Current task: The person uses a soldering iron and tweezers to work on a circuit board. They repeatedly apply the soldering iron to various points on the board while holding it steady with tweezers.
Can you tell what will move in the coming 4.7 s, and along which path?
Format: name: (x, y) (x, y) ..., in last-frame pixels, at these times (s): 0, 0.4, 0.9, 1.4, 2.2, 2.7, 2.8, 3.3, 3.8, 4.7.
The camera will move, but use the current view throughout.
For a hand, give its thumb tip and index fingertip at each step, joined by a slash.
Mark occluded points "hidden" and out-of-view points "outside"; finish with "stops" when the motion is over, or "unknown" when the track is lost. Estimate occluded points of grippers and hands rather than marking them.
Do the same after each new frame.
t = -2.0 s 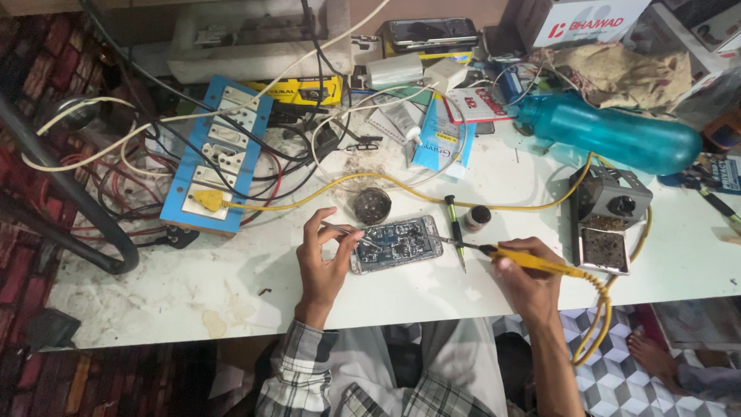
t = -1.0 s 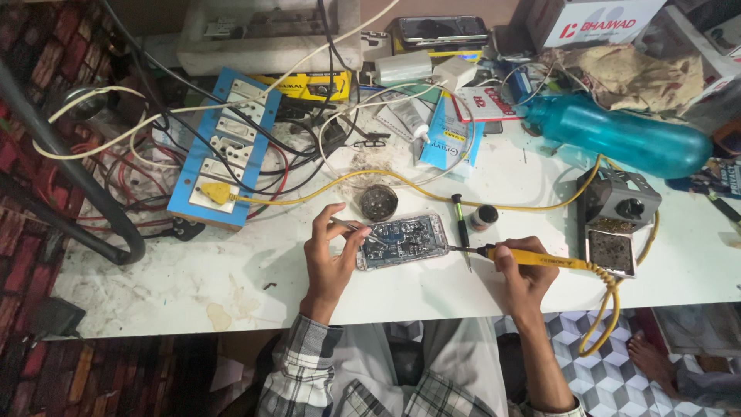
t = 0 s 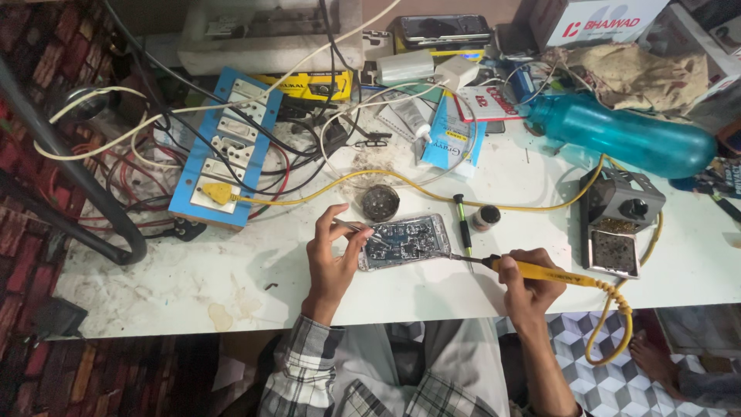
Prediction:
yellow soldering iron: (521, 269) (520, 253) (518, 254) (519, 254) (523, 254) (522, 257) (519, 256) stops
right hand: (509, 255)/(510, 262) (503, 240)/(503, 252) (498, 243)/(498, 250) (500, 242)/(501, 251) (513, 246)/(510, 246) (506, 246)/(506, 254) (502, 244)/(502, 252) (500, 235)/(501, 246) (497, 248)/(498, 255) (504, 239)/(503, 255)

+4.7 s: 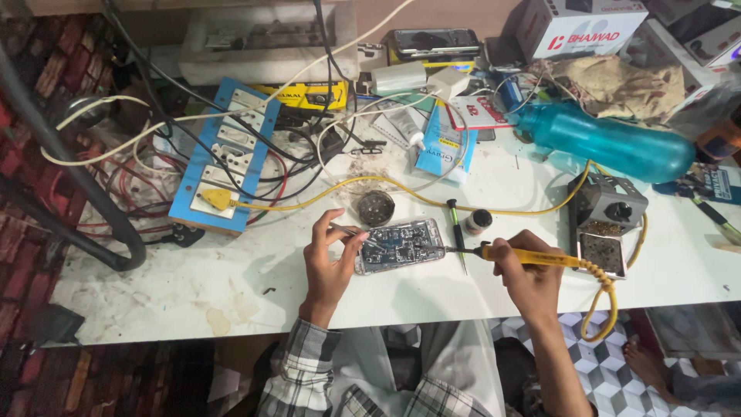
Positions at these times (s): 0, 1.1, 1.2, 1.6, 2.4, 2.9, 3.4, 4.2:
yellow soldering iron: (513, 255) (520, 255) (519, 255) (521, 248) (520, 241) (515, 241) (529, 243) (524, 242)
right hand: (498, 242)/(497, 258) (510, 243)/(507, 258) (508, 242)/(507, 256) (510, 237)/(509, 252) (507, 231)/(510, 246) (499, 231)/(501, 245) (520, 232)/(520, 246) (514, 232)/(514, 245)

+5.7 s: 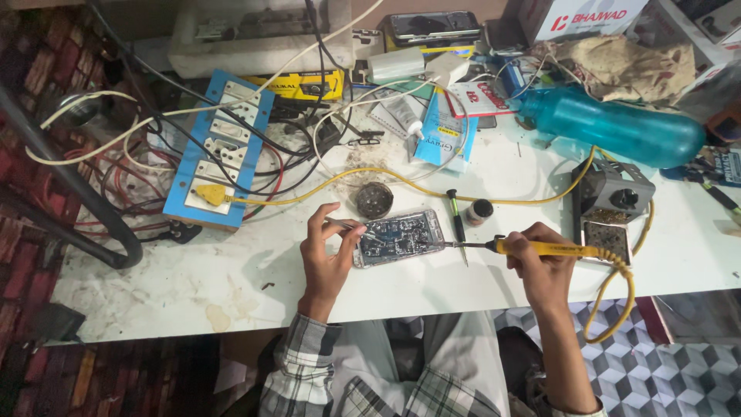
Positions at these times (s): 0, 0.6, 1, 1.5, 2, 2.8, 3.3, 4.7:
metal tweezers: (353, 228) (354, 227) (354, 226) (353, 226) (353, 227) (324, 227) (326, 238) (381, 216)
dark blue circuit board: (395, 237) (395, 237) (395, 237) (395, 237) (395, 237) (395, 237) (395, 237) (405, 219)
left hand: (360, 228)/(335, 203) (359, 226)/(335, 200) (360, 226)/(335, 201) (360, 227)/(336, 201) (360, 227)/(335, 201) (329, 219)/(300, 206) (332, 233)/(306, 227) (387, 212)/(363, 211)
right hand: (516, 236)/(516, 250) (536, 237)/(535, 253) (528, 236)/(523, 248) (520, 232)/(515, 245) (516, 230)/(512, 247) (515, 230)/(513, 246) (514, 231)/(512, 245) (518, 226)/(516, 241)

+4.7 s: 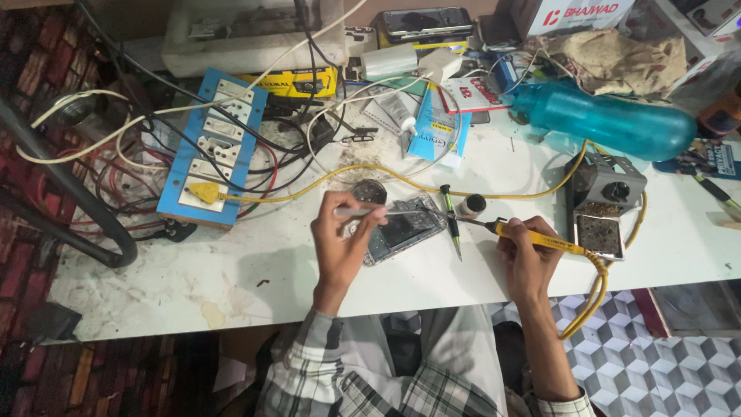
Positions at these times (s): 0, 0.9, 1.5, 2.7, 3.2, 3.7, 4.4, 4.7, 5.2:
metal tweezers: (376, 212) (382, 193) (389, 190) (384, 194) (362, 232) hidden hidden hidden hidden
dark blue circuit board: (401, 215) (400, 208) (401, 204) (402, 210) (401, 253) (405, 252) (396, 234) (393, 235) (400, 231)
left hand: (381, 209)/(357, 207) (391, 188)/(369, 182) (397, 187)/(379, 180) (388, 185)/(370, 185) (374, 222)/(365, 222) (400, 285)/(382, 264) (368, 264)/(364, 233) (376, 263)/(362, 235) (390, 253)/(376, 230)
right hand: (514, 221)/(512, 236) (514, 220)/(513, 235) (515, 220)/(512, 235) (504, 225)/(500, 238) (500, 225)/(497, 240) (498, 227)/(496, 241) (500, 228)/(498, 241) (501, 228)/(499, 242) (511, 226)/(509, 244)

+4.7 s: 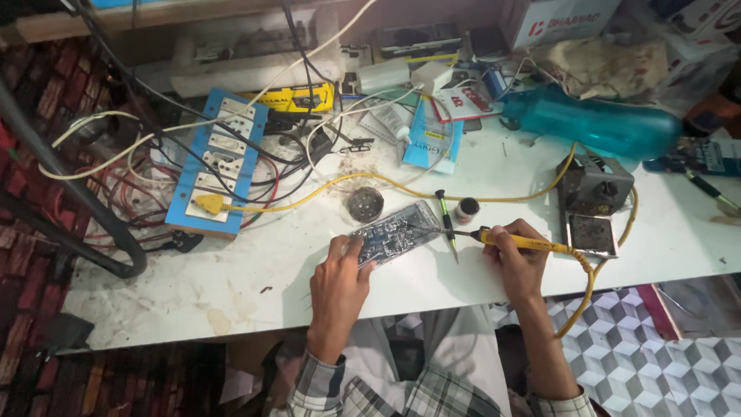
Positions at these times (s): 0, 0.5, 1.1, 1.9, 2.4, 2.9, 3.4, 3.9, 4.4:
left hand: (375, 264)/(361, 237) (388, 254)/(374, 232) (374, 266)/(365, 232) (333, 216)/(338, 210) (352, 227)/(348, 220) (343, 228)/(334, 223) stops
right hand: (496, 227)/(495, 242) (507, 225)/(505, 243) (509, 226)/(510, 243) (506, 230)/(507, 244) (504, 231)/(501, 246) stops

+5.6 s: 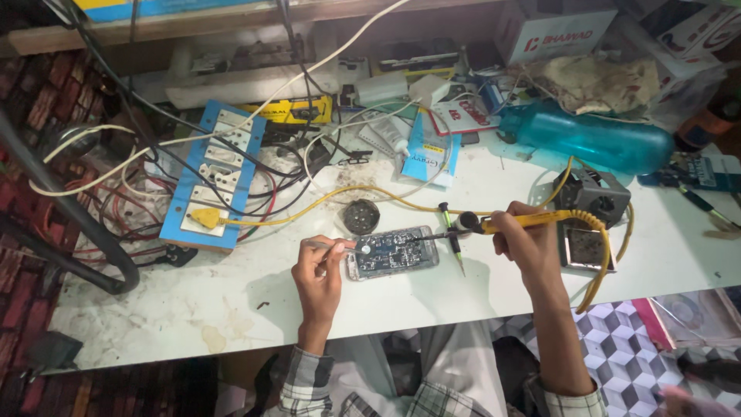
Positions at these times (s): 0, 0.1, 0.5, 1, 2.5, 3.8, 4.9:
yellow soldering iron: (512, 221) (510, 223) (509, 228) (511, 231) (509, 246) (496, 249) (510, 254)
right hand: (498, 215)/(496, 232) (496, 215)/(495, 234) (492, 219)/(497, 236) (498, 221)/(499, 240) (489, 242)/(490, 245) (480, 245)/(475, 243) (497, 248)/(500, 257)

